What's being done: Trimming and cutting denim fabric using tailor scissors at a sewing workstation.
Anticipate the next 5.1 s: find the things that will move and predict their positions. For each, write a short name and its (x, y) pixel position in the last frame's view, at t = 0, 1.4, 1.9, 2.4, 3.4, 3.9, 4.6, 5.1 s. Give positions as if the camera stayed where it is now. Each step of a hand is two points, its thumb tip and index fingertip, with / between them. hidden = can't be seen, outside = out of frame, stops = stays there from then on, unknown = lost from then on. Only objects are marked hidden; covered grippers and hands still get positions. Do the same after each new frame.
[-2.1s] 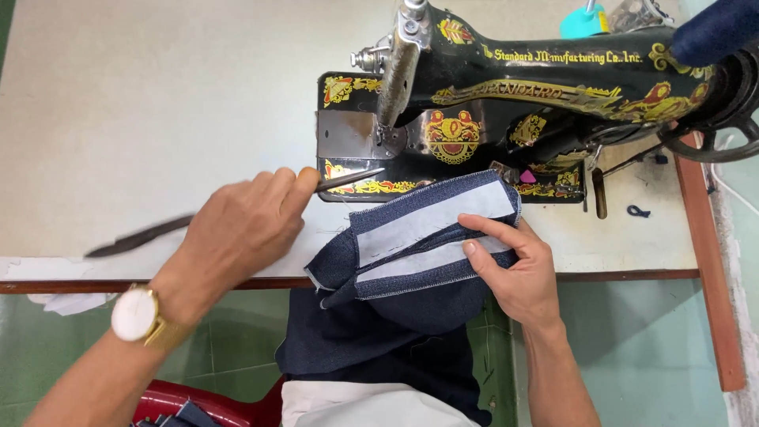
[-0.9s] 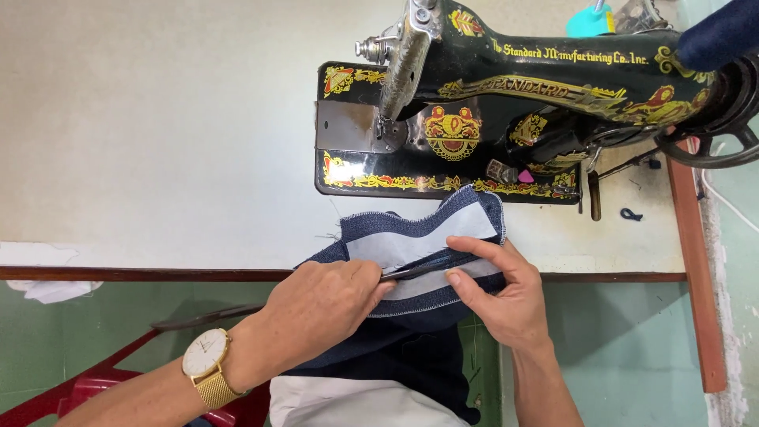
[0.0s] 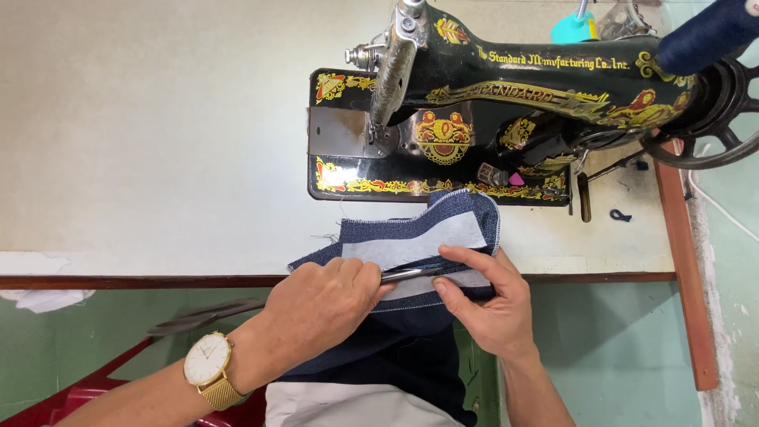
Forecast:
large metal tailor scissors: (387, 276) (387, 283) (388, 283) (386, 274) (388, 235) (383, 230) (414, 240) (412, 235)
dark blue denim piece with white strips: (407, 281) (393, 280) (394, 280) (394, 278) (381, 295) (378, 295) (386, 306) (391, 298)
left hand: (392, 290)/(354, 294) (366, 284)/(352, 296) (383, 287)/(351, 304) (388, 287)/(351, 283) (400, 247)/(382, 260) (393, 244)/(393, 258) (426, 253)/(402, 268) (422, 249)/(398, 257)
right hand: (439, 281)/(444, 252) (425, 284)/(451, 255) (423, 285)/(451, 256) (425, 277)/(452, 247) (414, 276)/(428, 234) (412, 284)/(427, 238) (428, 297)/(431, 276) (433, 290)/(438, 270)

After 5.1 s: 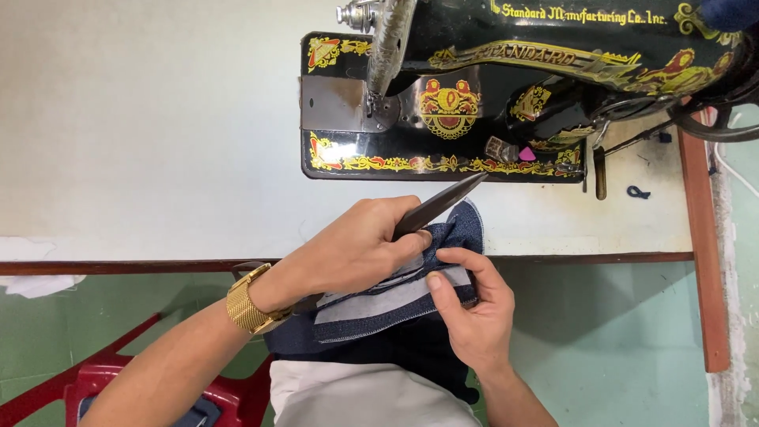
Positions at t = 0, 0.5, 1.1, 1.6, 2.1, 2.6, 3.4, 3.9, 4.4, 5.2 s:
large metal tailor scissors: (413, 221) (399, 220) (415, 277) (413, 272) (414, 274) (411, 266) (407, 215) (398, 209) (401, 212) (410, 274)
dark blue denim piece with white strips: (391, 287) (406, 273) (413, 261) (413, 261) (411, 262) (413, 259) (388, 284) (383, 278) (397, 273) (408, 258)
left hand: (424, 235)/(398, 245) (414, 236)/(394, 240) (413, 291)/(390, 277) (408, 278)/(382, 283) (411, 280)/(381, 294) (411, 274)/(377, 287) (426, 231)/(403, 244) (412, 221)/(388, 234) (411, 227)/(398, 232) (406, 284)/(383, 274)
right hand: (436, 277)/(442, 256) (453, 265)/(462, 241) (471, 267)/(489, 244) (469, 268)/(491, 244) (462, 269)/(481, 242) (459, 266)/(481, 242) (422, 256)/(444, 225) (425, 257)/(439, 231) (432, 260)/(440, 233) (459, 263)/(480, 238)

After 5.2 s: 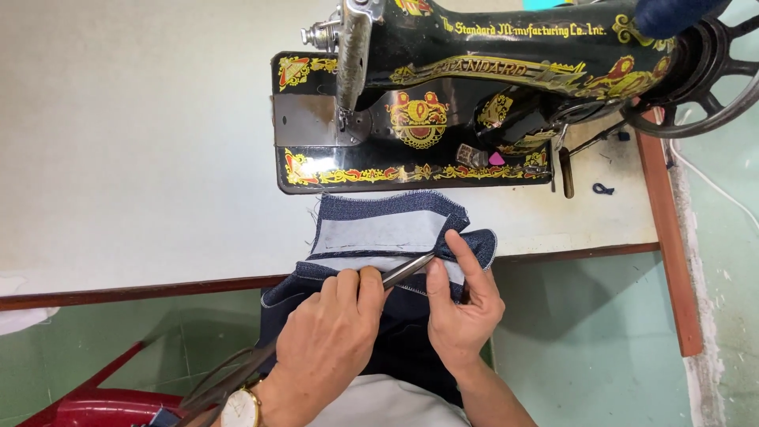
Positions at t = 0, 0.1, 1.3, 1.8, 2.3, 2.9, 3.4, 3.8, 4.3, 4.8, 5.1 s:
large metal tailor scissors: (389, 279) (386, 277) (387, 272) (380, 261) (368, 235) (376, 235) (386, 286) (385, 277) stops
dark blue denim piece with white strips: (387, 263) (385, 263) (386, 260) (393, 272) (368, 292) (367, 301) (380, 264) stops
left hand: (386, 289)/(363, 281) (381, 285)/(360, 280) (393, 280)/(359, 295) (385, 276)/(361, 278) (386, 237)/(364, 260) (390, 244)/(368, 262) (389, 300)/(367, 290) (388, 290)/(361, 285) (391, 288)/(361, 292) (386, 285)/(358, 302) (387, 285)/(357, 297)
right hand: (436, 265)/(455, 240) (435, 265)/(454, 240) (432, 265)/(451, 240) (424, 258)/(440, 227) (402, 269)/(414, 232) (405, 276)/(405, 252) (430, 261)/(445, 238) (430, 264)/(447, 241) (428, 266)/(445, 243) (426, 266)/(442, 242) (423, 265)/(440, 240)

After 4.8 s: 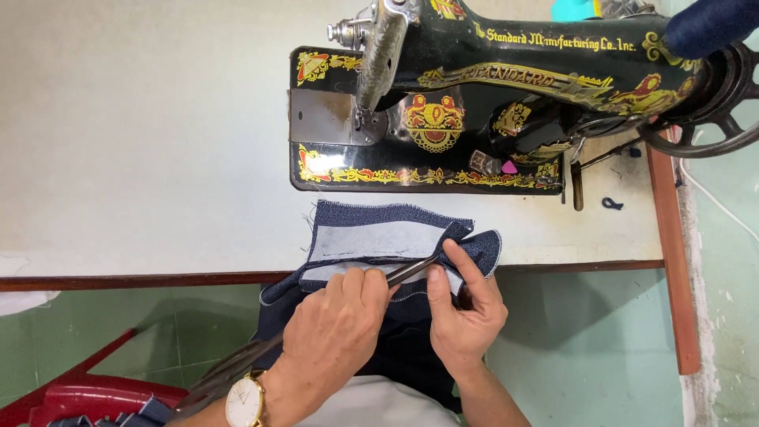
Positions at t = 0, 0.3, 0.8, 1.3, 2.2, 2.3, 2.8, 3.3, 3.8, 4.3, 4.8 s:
large metal tailor scissors: (393, 279) (391, 275) (382, 274) (379, 273) (369, 258) (370, 254) (296, 215) (296, 215) (385, 241) (377, 244) (374, 244)
dark blue denim piece with white strips: (387, 266) (385, 264) (393, 271) (388, 283) (382, 280) (377, 279) (379, 265) (380, 267) stops
left hand: (395, 287)/(366, 302) (396, 287)/(364, 297) (362, 281)/(354, 266) (356, 271)/(344, 271) (363, 259)/(335, 267) (357, 255)/(337, 252) (367, 203)/(364, 219) (368, 206)/(365, 223) (361, 241)/(353, 232) (354, 247)/(345, 237) (348, 252)/(341, 237)
right hand: (436, 270)/(453, 247) (432, 268)/(451, 244) (436, 264)/(447, 226) (427, 273)/(427, 236) (420, 270)/(423, 232) (423, 267)/(425, 226) (447, 228)/(450, 196) (450, 232)/(452, 198) (462, 223)/(437, 215) (439, 250)/(425, 223) (432, 255)/(425, 220)

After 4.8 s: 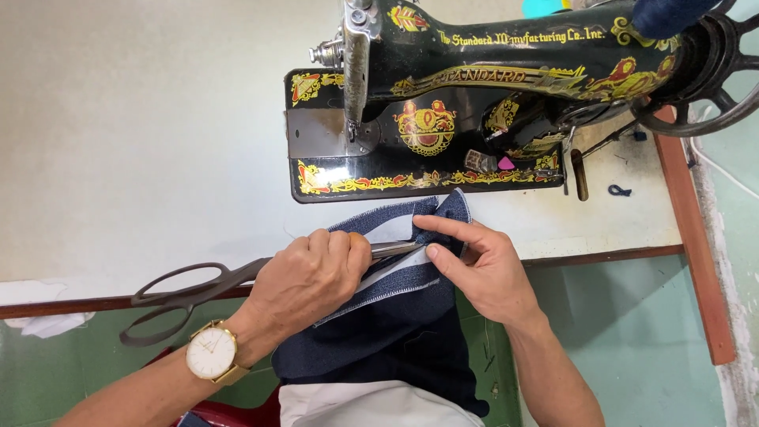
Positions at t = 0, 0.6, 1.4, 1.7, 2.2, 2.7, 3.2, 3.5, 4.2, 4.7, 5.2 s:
large metal tailor scissors: (376, 250) (376, 254) (356, 234) (346, 264) (327, 245) (322, 258) (344, 316) (351, 291) (363, 269) (363, 263) (379, 258)
dark blue denim piece with white strips: (385, 275) (386, 278) (388, 262) (404, 256) (416, 287) (366, 300) (391, 308) (388, 303) (400, 296) (393, 289) (399, 300)
left hand: (351, 259)/(344, 245) (349, 261)/(341, 249) (349, 247)/(333, 239) (378, 267)/(363, 302) (371, 248)/(332, 273) (348, 287)/(345, 287) (346, 335)/(333, 328) (361, 307)/(345, 316) (378, 271)/(360, 287) (379, 261)/(366, 279) (382, 262)/(384, 273)
right hand: (432, 256)/(422, 222) (437, 255)/(425, 223) (443, 237)/(440, 205) (464, 243)/(470, 219) (497, 322)/(442, 284) (489, 243)/(397, 225) (493, 210)/(415, 256) (424, 264)/(434, 277) (444, 268)/(437, 247) (452, 233)/(494, 180) (432, 278)/(437, 276)

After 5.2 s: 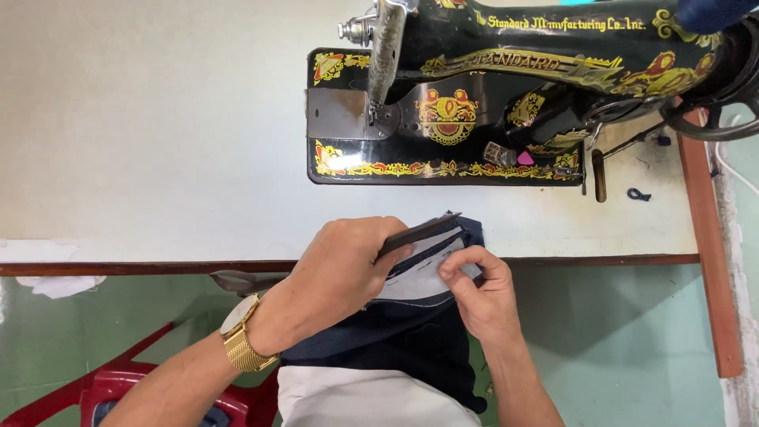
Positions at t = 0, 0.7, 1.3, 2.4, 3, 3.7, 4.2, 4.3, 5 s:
large metal tailor scissors: (394, 242) (397, 240) (395, 239) (386, 260) (396, 299) (351, 257) (340, 250) (369, 269) (357, 270)
dark blue denim piece with white strips: (409, 287) (418, 283) (408, 283) (401, 273) (396, 261) (394, 272) stops
left hand: (397, 246)/(398, 257) (402, 240)/(407, 246) (403, 248)/(398, 249) (390, 263)/(396, 243) (381, 280)/(420, 253) (376, 256)/(366, 249) (363, 257)/(339, 238) (369, 279)/(346, 272) (362, 283)/(332, 299)
right hand: (443, 268)/(447, 266) (459, 263)/(463, 244) (438, 264)/(425, 245) (431, 260)/(442, 217) (443, 269)/(436, 232) (433, 251)/(454, 253) (429, 250)/(432, 237) (429, 250)/(435, 234) (428, 260)/(438, 235)

